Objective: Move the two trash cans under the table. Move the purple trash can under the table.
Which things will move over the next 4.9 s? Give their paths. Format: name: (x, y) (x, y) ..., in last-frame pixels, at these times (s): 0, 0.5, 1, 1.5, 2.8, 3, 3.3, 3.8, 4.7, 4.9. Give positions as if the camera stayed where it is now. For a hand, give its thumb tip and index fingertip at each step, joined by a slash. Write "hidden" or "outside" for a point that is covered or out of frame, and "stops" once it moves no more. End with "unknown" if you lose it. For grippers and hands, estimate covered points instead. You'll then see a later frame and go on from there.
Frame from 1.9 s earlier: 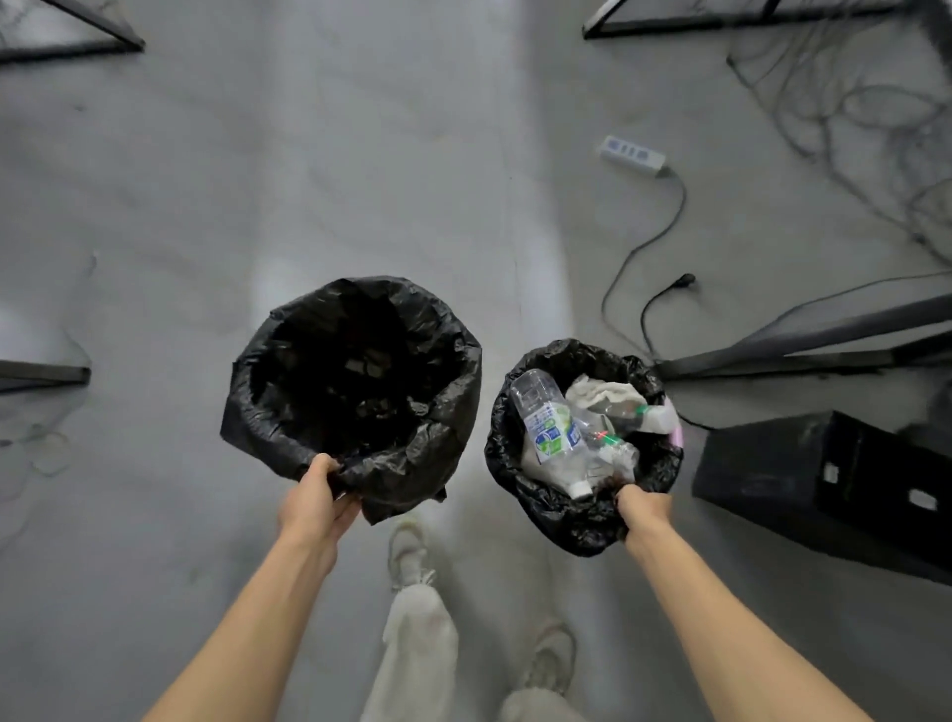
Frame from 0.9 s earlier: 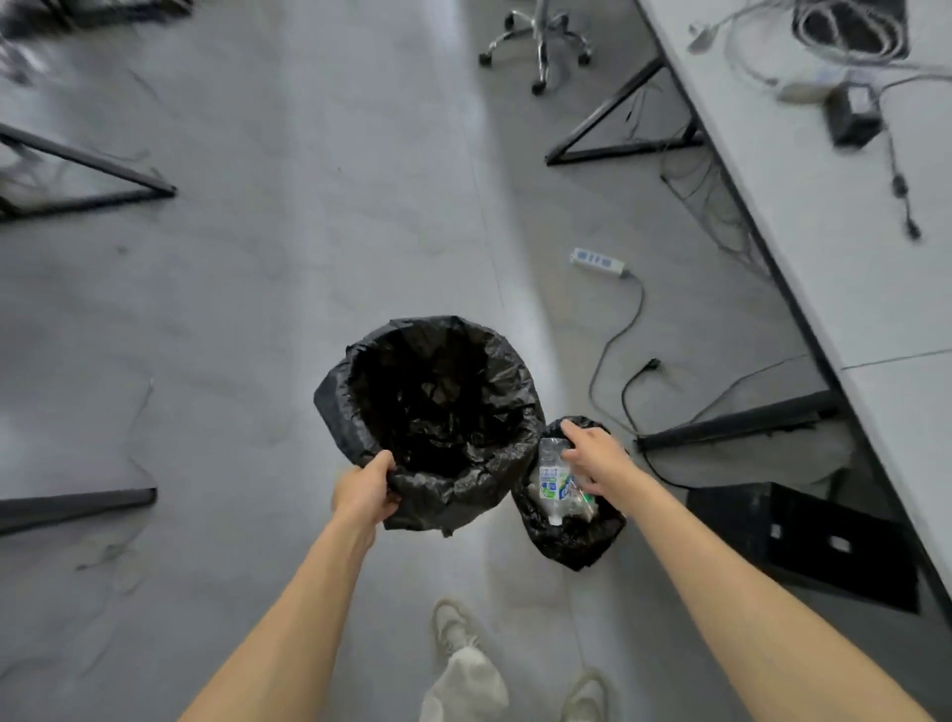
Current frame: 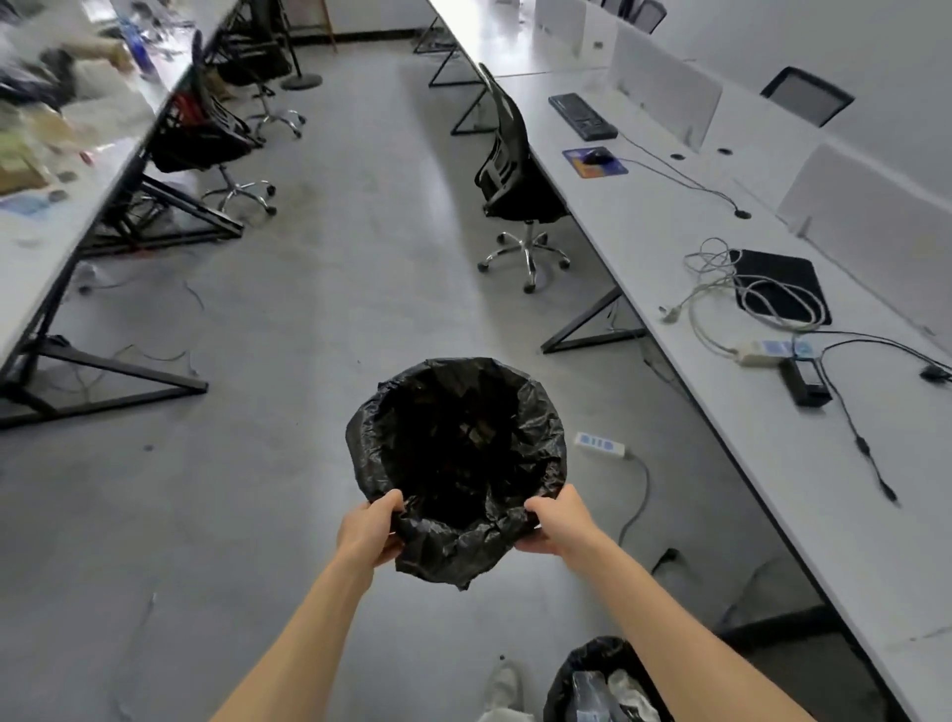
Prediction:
large trash can with black liner: (460, 462) (468, 338) (461, 244) (466, 246) (467, 286) (467, 286) (467, 286) hidden hidden hidden
left hand: (404, 506)/(403, 514) (393, 347)/(394, 359) (381, 220)/(383, 229) (408, 225)/(404, 232) (455, 209)/(458, 209) (484, 168)/(494, 166) (528, 184)/(546, 185) (562, 409)/(592, 429) outside unknown
right hand: (528, 511)/(535, 496) (517, 359)/(524, 361) (492, 259)/(502, 263) (485, 261)/(493, 266) (488, 211)/(486, 219) (505, 163)/(505, 171) (549, 188)/(558, 192) (486, 505)/(501, 521) outside unknown

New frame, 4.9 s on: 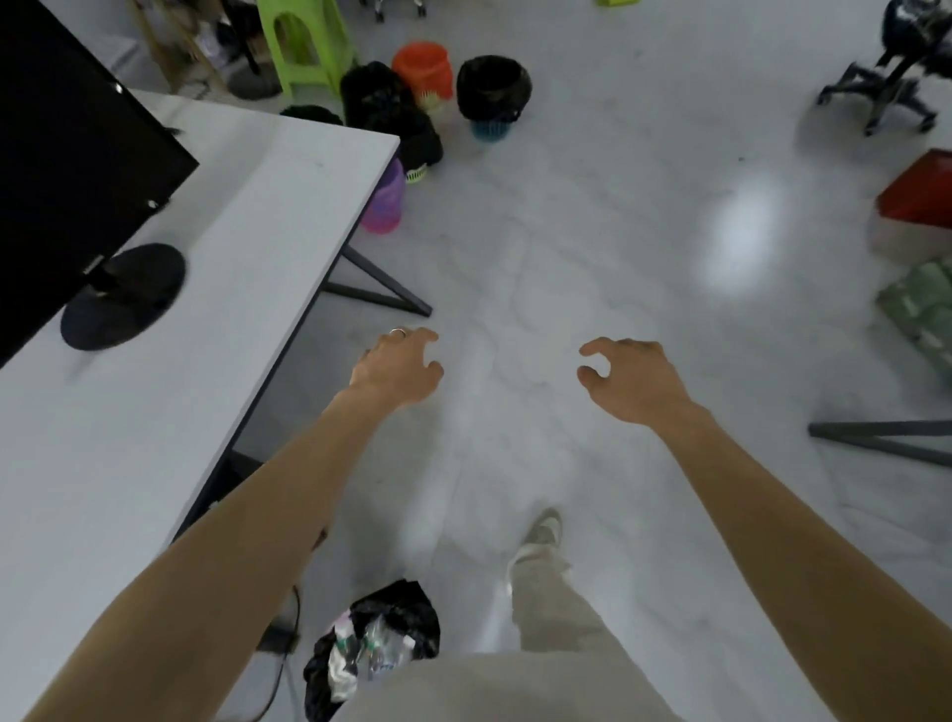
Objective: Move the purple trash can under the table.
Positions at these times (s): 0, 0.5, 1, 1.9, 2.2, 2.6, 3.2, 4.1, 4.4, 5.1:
purple trash can: (384, 195) (384, 195) (384, 195) (384, 195) (384, 195) (366, 195) (386, 148) (653, 200) (706, 273) (809, 718)
pale trash can with black liner: (416, 146) (416, 146) (416, 146) (416, 146) (416, 146) (399, 141) (359, 98) (507, 165) (515, 237) (489, 668)
left hand: (434, 360)/(434, 331) (469, 173)/(464, 165) (439, 56)/(438, 55) (369, 75)/(365, 88) (375, 126)/(377, 140) (390, 175)/(393, 177) (409, 106)/(412, 114) (688, 130)/(689, 149) (738, 200)/(738, 203) (881, 613)/(883, 608)
right hand: (585, 363)/(584, 347) (562, 150)/(559, 149) (508, 36)/(507, 43) (409, 31)/(411, 40) (406, 92)/(417, 102) (421, 141)/(424, 146) (386, 58)/(379, 63) (512, 108)/(499, 120) (511, 176)/(504, 189) (476, 542)/(468, 545)

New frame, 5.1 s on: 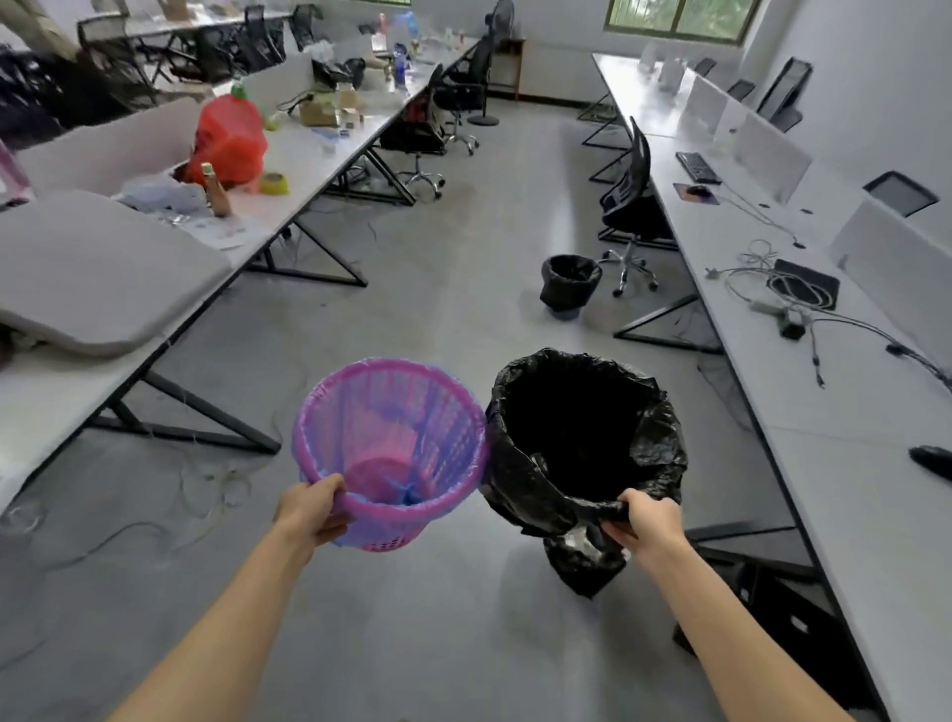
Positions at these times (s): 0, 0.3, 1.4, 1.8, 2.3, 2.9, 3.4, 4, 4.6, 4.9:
purple trash can: (390, 450) (423, 308) (481, 125) (493, 112) (498, 99) (526, 84) (530, 85) (544, 86) (536, 136) (534, 132)
pale trash can with black liner: (583, 444) (577, 357) (566, 207) (559, 194) (557, 170) (572, 157) (575, 152) (574, 172) (570, 207) (572, 208)
left hand: (343, 488)/(341, 490) (387, 330)/(386, 332) (465, 136)/(465, 137) (479, 119)/(478, 121) (489, 103)/(487, 106) (515, 88)/(514, 90) (522, 86)/(520, 92) (536, 90)/(536, 90) (531, 140)/(532, 139) (529, 136)/(530, 136)
right hand: (618, 500)/(621, 500) (598, 368)/(601, 369) (569, 167)/(575, 172) (567, 146)/(571, 153) (562, 120)/(564, 118) (576, 103)/(577, 106) (580, 96)/(580, 96) (580, 111)/(580, 113) (567, 156)/(568, 156) (566, 152)/(568, 157)

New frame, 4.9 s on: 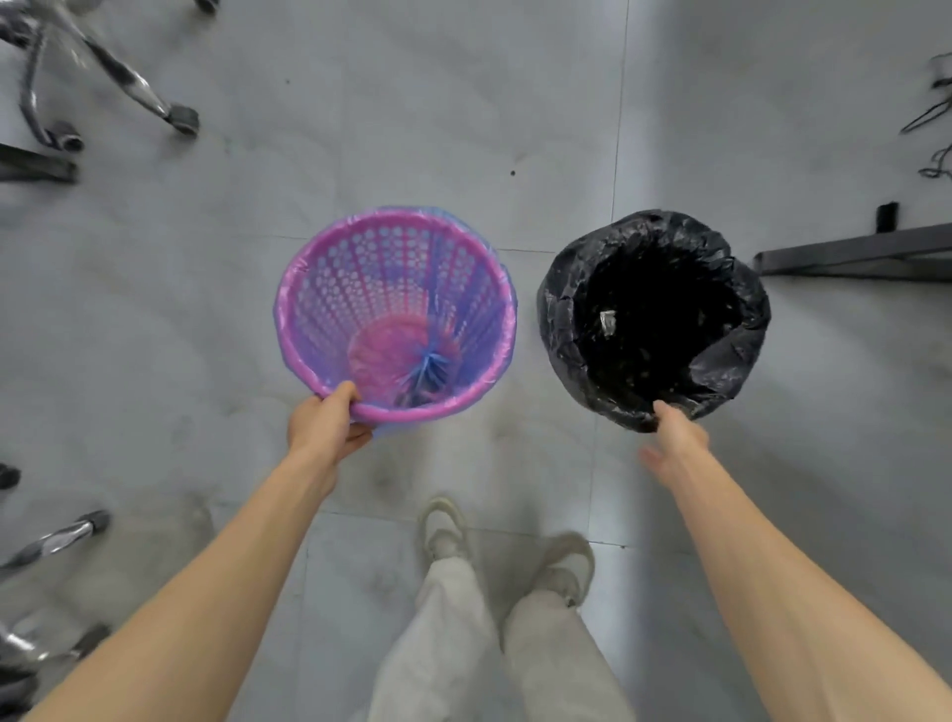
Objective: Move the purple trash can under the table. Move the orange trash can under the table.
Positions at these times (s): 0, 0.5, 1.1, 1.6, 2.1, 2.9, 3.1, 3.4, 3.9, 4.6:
purple trash can: (396, 317) hidden hidden hidden hidden outside outside outside outside hidden
pale trash can with black liner: (654, 319) (638, 354) stops
right hand: (653, 408)/(657, 419) outside unknown

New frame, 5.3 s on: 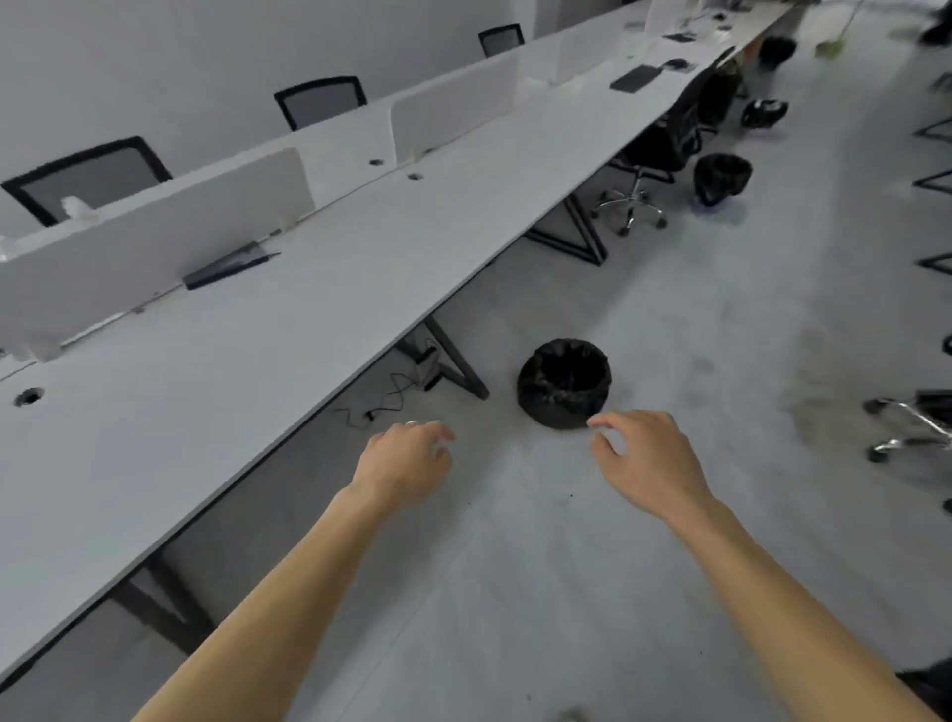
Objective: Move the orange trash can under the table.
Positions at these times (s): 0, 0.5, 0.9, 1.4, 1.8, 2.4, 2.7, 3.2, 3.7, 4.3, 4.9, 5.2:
left hand: (440, 445)/(453, 430) (619, 267)/(621, 273) (707, 177)/(708, 182) (783, 132)/(781, 135) (801, 105)/(800, 108) (842, 67)/(840, 71) (851, 48)/(847, 53) (869, 28)/(864, 33) (879, 17)/(875, 21) outside outside outside
right hand: (599, 432)/(589, 421) (755, 277)/(750, 275) (817, 197)/(815, 197) (882, 143)/(879, 147) (891, 105)/(888, 109) (908, 69)/(905, 73) (911, 45)/(908, 48) (918, 28)/(916, 31) (929, 12)/(927, 15) outside outside outside

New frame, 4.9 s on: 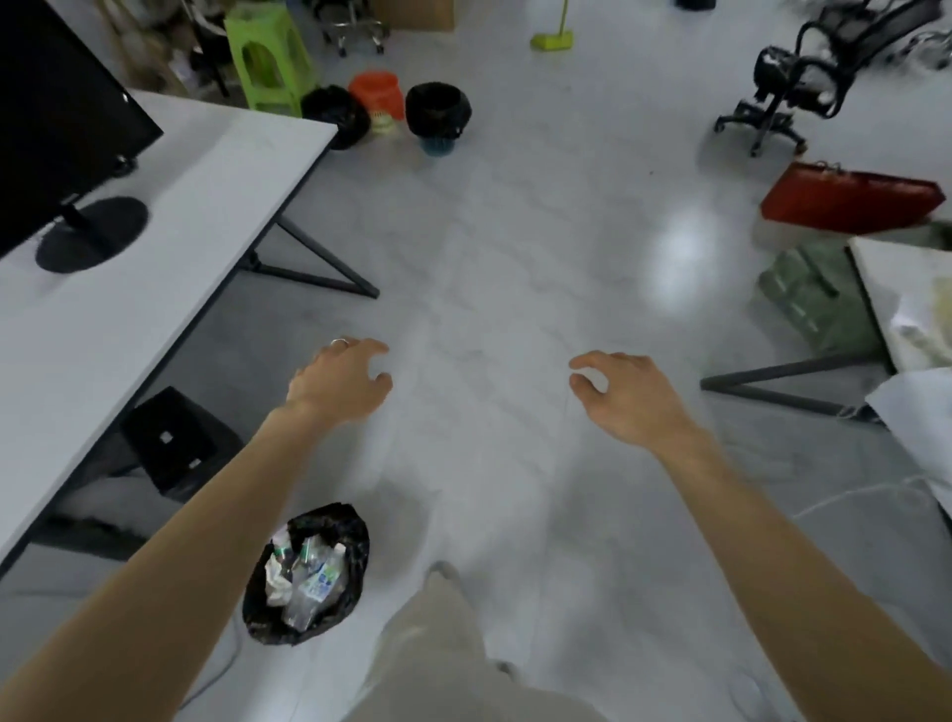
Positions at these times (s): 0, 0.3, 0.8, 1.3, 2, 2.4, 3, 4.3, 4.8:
trash can with orange liner: (378, 98) (378, 98) (378, 98) (378, 98) (378, 98) (378, 98) (375, 92) outside (230, 1)
blue trash can with black liner: (437, 115) (437, 115) (437, 115) (437, 115) (437, 115) (437, 115) (439, 114) outside outside
left hand: (384, 373)/(385, 343) (424, 228)/(422, 214) (462, 97)/(458, 92) (436, 38)/(433, 37) outside outside (385, 86)/(386, 96) outside outside
right hand: (575, 379)/(571, 368) (561, 216)/(556, 215) (562, 82)/(557, 83) (505, 7)/(501, 12) outside outside (438, 89)/(437, 93) outside outside

